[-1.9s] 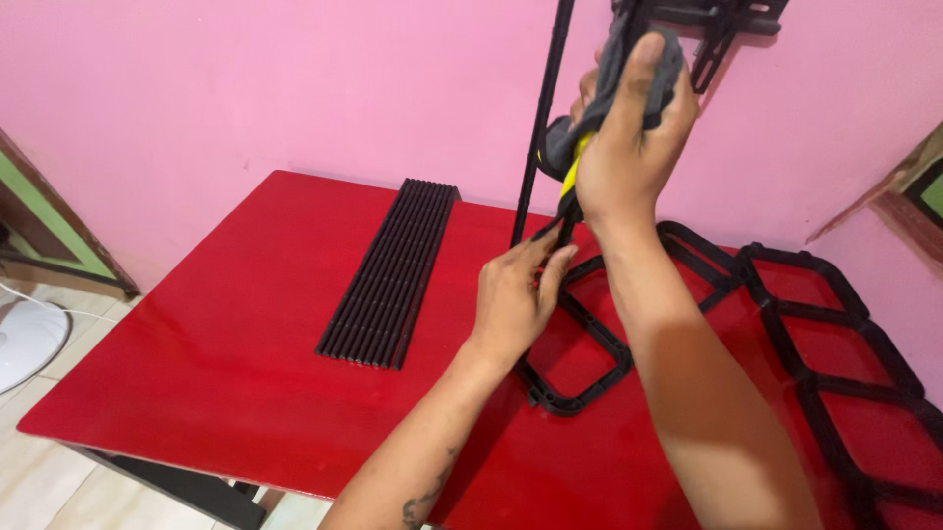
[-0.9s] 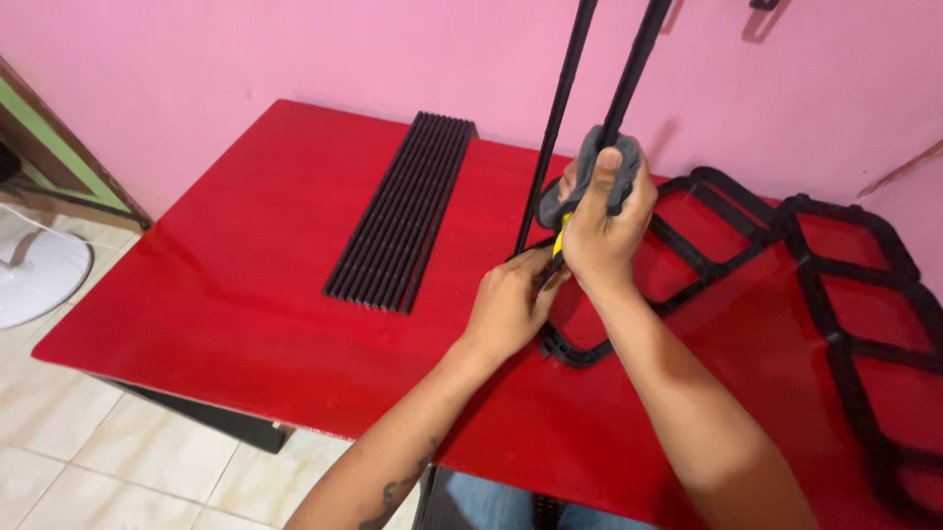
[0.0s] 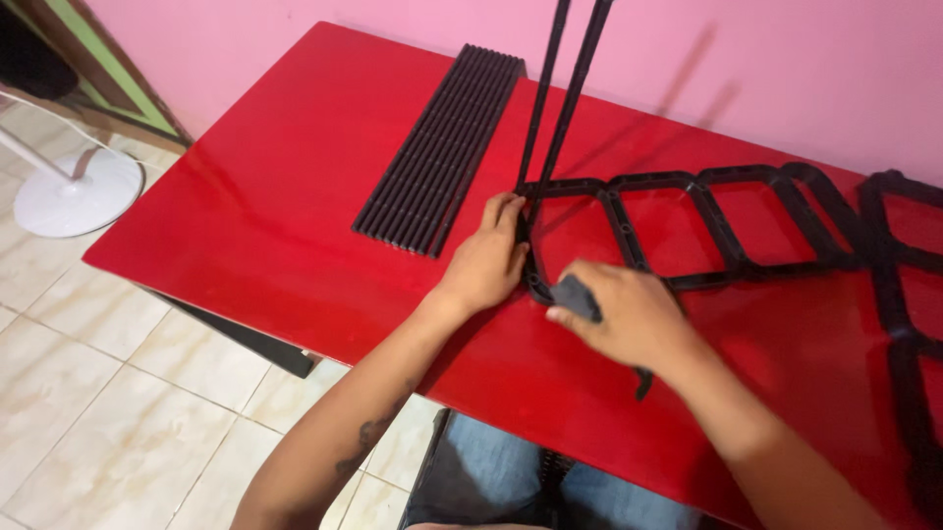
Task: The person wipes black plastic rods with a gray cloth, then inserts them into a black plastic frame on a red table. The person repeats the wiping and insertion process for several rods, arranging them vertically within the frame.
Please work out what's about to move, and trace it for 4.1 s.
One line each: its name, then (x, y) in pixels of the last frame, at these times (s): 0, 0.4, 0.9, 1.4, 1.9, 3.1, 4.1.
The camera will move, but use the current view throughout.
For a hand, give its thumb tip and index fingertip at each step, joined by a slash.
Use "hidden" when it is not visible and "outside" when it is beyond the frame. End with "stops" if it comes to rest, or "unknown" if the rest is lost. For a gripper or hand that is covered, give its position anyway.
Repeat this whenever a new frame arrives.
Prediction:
gray and yellow cloth: (581, 300) (555, 335) (596, 373) stops
black plastic rod: (482, 153) (481, 153) (487, 160) (490, 151) (524, 161) (636, 168) (608, 172)
left hand: (521, 249)/(516, 201) (450, 248)/(443, 233) (459, 262)/(447, 262) (480, 297)/(481, 283) (515, 294)/(521, 272) (540, 240)/(532, 230) (544, 289)/(549, 267)
right hand: (552, 314)/(575, 289) (545, 330)/(539, 304) (594, 348)/(593, 331) (518, 280)/(519, 273) (529, 268)/(534, 260) (566, 251)/(571, 237) (556, 257)/(559, 245)

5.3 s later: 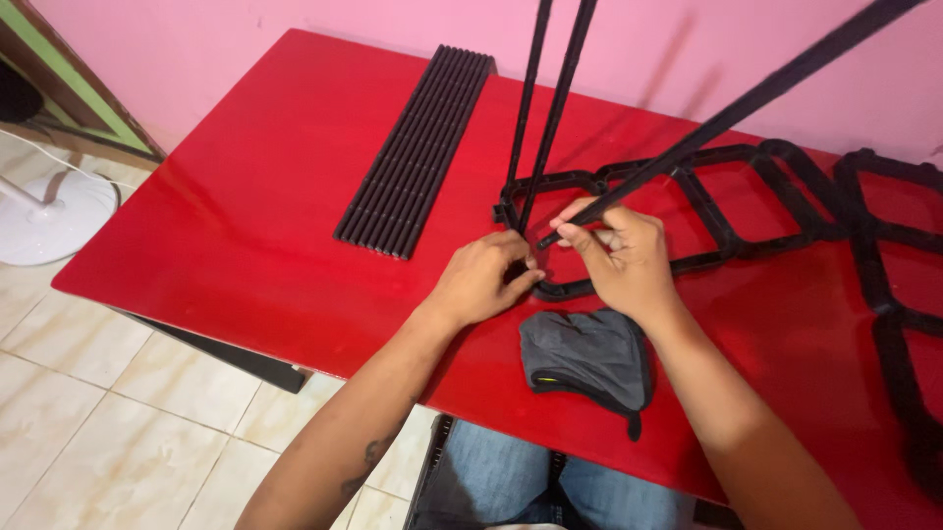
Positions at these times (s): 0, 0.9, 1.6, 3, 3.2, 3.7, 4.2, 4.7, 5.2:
gray and yellow cloth: (585, 359) (585, 359) (585, 359) (585, 359) (585, 359) (585, 359) (565, 350) (628, 281) (685, 262)
black plastic ladder frame: (681, 215) (685, 212) (680, 212) (673, 212) (669, 212) (670, 213) (668, 216) (687, 210) (697, 191)
black plastic rod: (707, 132) (720, 224) (621, 141) (567, 167) (566, 173) (572, 172) (623, 125) stops
left hand: (541, 275)/(526, 265) (740, 356)/(666, 324) (519, 284)/(529, 262) (523, 285)/(529, 270) (522, 284)/(530, 270) (541, 284)/(524, 270) (541, 279)/(533, 270) (556, 266)/(542, 241) (655, 275)/(633, 198)
right hand: (568, 227)/(562, 215) (686, 172)/(682, 159) (591, 169)/(586, 177) (551, 193)/(560, 198) (549, 196)/(560, 202) (534, 238)/(538, 233) (562, 399)/(561, 331) (643, 271)/(621, 220) (732, 241)/(703, 198)

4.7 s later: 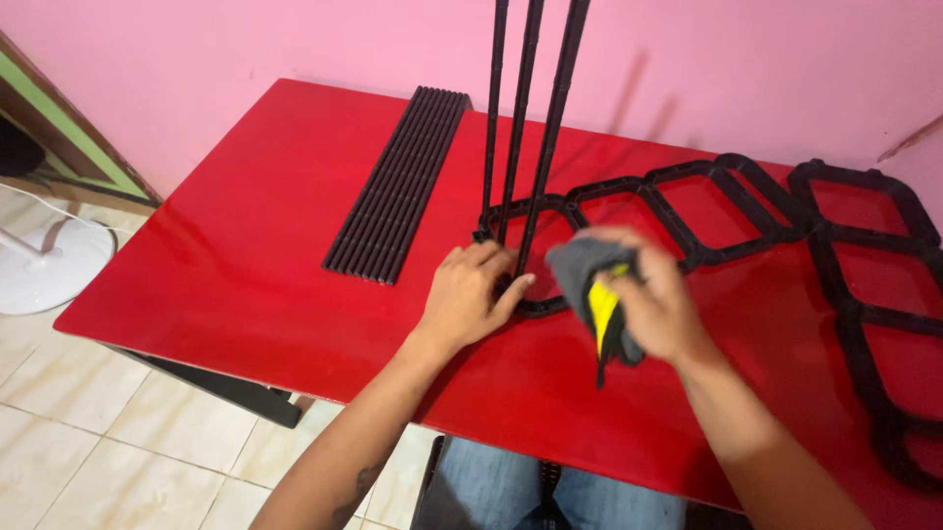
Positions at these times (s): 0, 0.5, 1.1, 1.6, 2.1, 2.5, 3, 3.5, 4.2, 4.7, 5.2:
gray and yellow cloth: (595, 289) (639, 267) (693, 291) (684, 285) (657, 291) (672, 265) (643, 276) (645, 274) (593, 251) (568, 217) (562, 181)
left hand: (529, 279)/(515, 256) (608, 279)/(581, 212) (669, 309)/(641, 281) (676, 274)/(665, 256) (642, 267)/(608, 259) (651, 308)/(617, 196) (631, 250)/(631, 238) (641, 282)/(631, 248) (525, 244)/(511, 220) (537, 214)/(538, 179) (534, 216)/(532, 180)
right hand: (605, 278)/(582, 232) (676, 245)/(650, 209) (741, 262)/(725, 256) (711, 259)/(706, 236) (726, 234)/(693, 225) (719, 245)/(734, 210) (658, 274)/(682, 260) (640, 271)/(660, 257) (597, 226)/(625, 202) (566, 199)/(560, 184) (563, 174)/(565, 154)

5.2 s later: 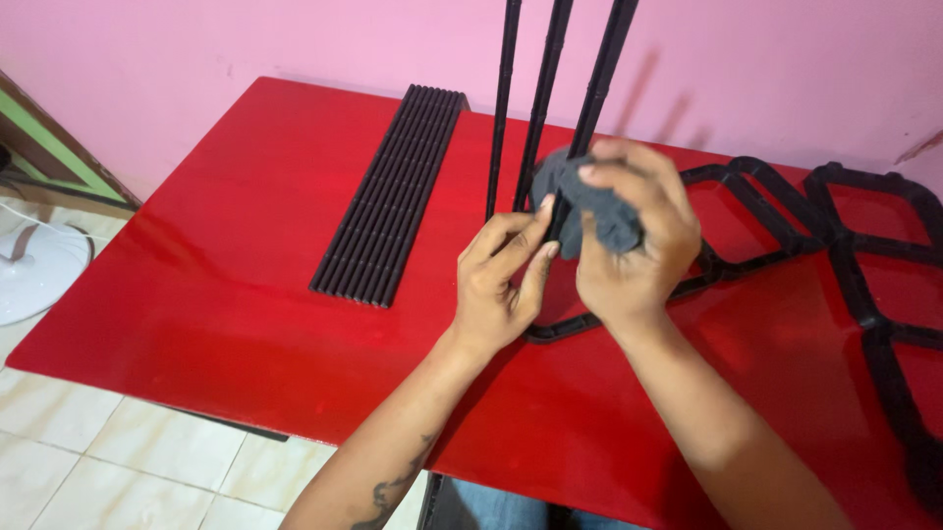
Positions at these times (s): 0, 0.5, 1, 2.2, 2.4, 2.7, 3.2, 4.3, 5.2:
gray and yellow cloth: (586, 203) (589, 193) (618, 175) (555, 228) (557, 250) (565, 265) (596, 226) (574, 249) (558, 251)
black plastic rod: (584, 135) (578, 134) (601, 137) (592, 153) (611, 154) (600, 156) (577, 142) (573, 139) (558, 148)
left hand: (552, 242)/(551, 203) (555, 243)/(543, 218) (558, 250)/(552, 216) (554, 261)/(521, 202) (519, 268)/(521, 207) (580, 215)/(591, 170) (570, 185)/(573, 155) (540, 209)/(548, 176) (530, 211)/(536, 199)
right hand: (588, 197)/(593, 176) (581, 184)/(595, 182) (622, 156)/(649, 137) (550, 212)/(561, 189) (553, 247)/(564, 219) (546, 260)/(571, 209) (591, 210)/(621, 195) (569, 230)/(573, 214) (548, 235)/(554, 214)

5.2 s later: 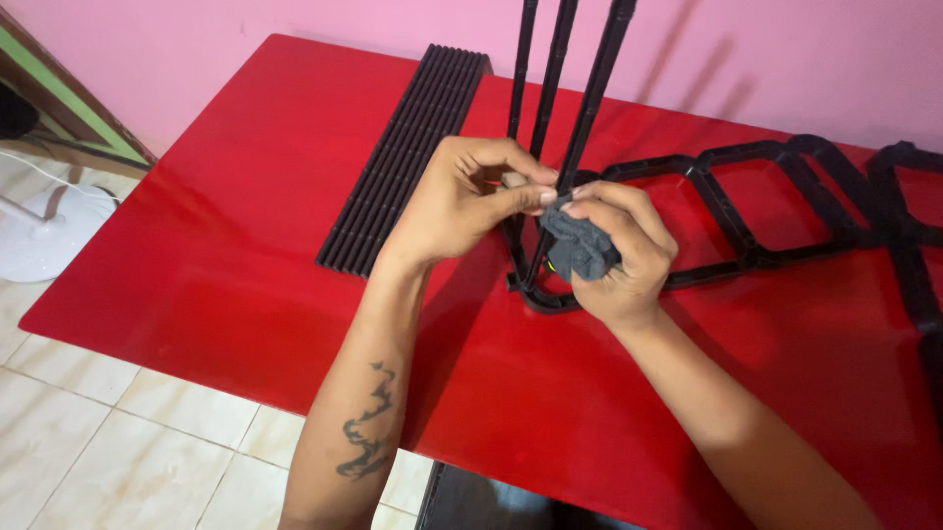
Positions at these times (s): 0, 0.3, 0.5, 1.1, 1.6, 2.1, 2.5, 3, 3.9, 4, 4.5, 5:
gray and yellow cloth: (578, 241) (591, 211) (575, 224) (584, 231) (597, 204) (596, 204) (576, 212) (565, 232) (580, 210) (562, 242) (559, 257) (541, 274)
black plastic rod: (584, 124) (590, 121) (591, 119) (586, 120) (592, 128) (589, 123) (581, 127) (583, 124) (563, 126) (564, 126) (553, 132) (555, 138)
left hand: (548, 195)/(556, 182) (552, 197)/(559, 188) (550, 194)/(563, 180) (548, 188)/(550, 188) (553, 192)/(516, 169) (548, 189)/(514, 167) (546, 185)/(525, 165) (546, 188)/(556, 171) (542, 178)/(537, 184) (541, 179)/(541, 178) (552, 202)/(524, 194) (549, 197)/(517, 193)
right hand: (567, 223)/(574, 200) (578, 193)/(587, 178) (572, 211)/(574, 199) (571, 217)/(584, 200) (581, 201)/(600, 178) (593, 201)/(585, 182) (567, 206)/(570, 190) (553, 224)/(556, 210) (564, 202)/(578, 177) (550, 213)/(565, 190) (543, 227)/(544, 205) (548, 258)/(541, 227)

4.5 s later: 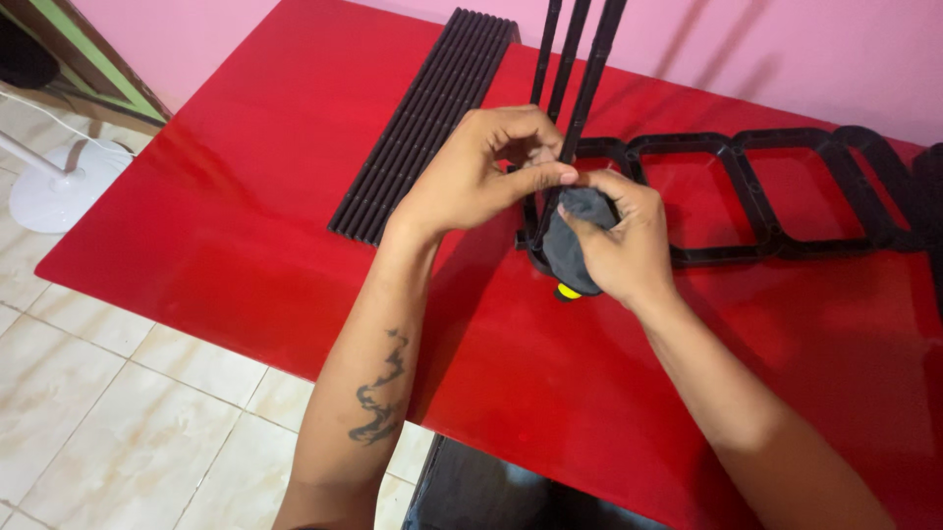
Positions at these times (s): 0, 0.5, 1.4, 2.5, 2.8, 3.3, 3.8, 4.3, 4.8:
gray and yellow cloth: (578, 238) (557, 255) (551, 244) (558, 260) (554, 253) (558, 255) (558, 257) (569, 249) (567, 260)
black plastic rod: (584, 103) (585, 110) (573, 120) (572, 122) (571, 122) (571, 123) (570, 124) (577, 116) (587, 117)
left hand: (576, 178)/(548, 169) (573, 173)/(540, 167) (566, 177)/(528, 174) (519, 259)/(524, 226) (523, 269)/(518, 234) (525, 263)/(519, 232) (526, 269)/(516, 233) (531, 272)/(520, 242) (534, 277)/(525, 240)
right hand: (564, 206)/(566, 183) (566, 239)/(561, 206) (551, 244)/(545, 222) (568, 267)/(540, 249) (571, 258)/(540, 238) (550, 257)/(545, 242) (552, 258)/(546, 248) (564, 249)/(562, 227) (565, 255)/(558, 237)

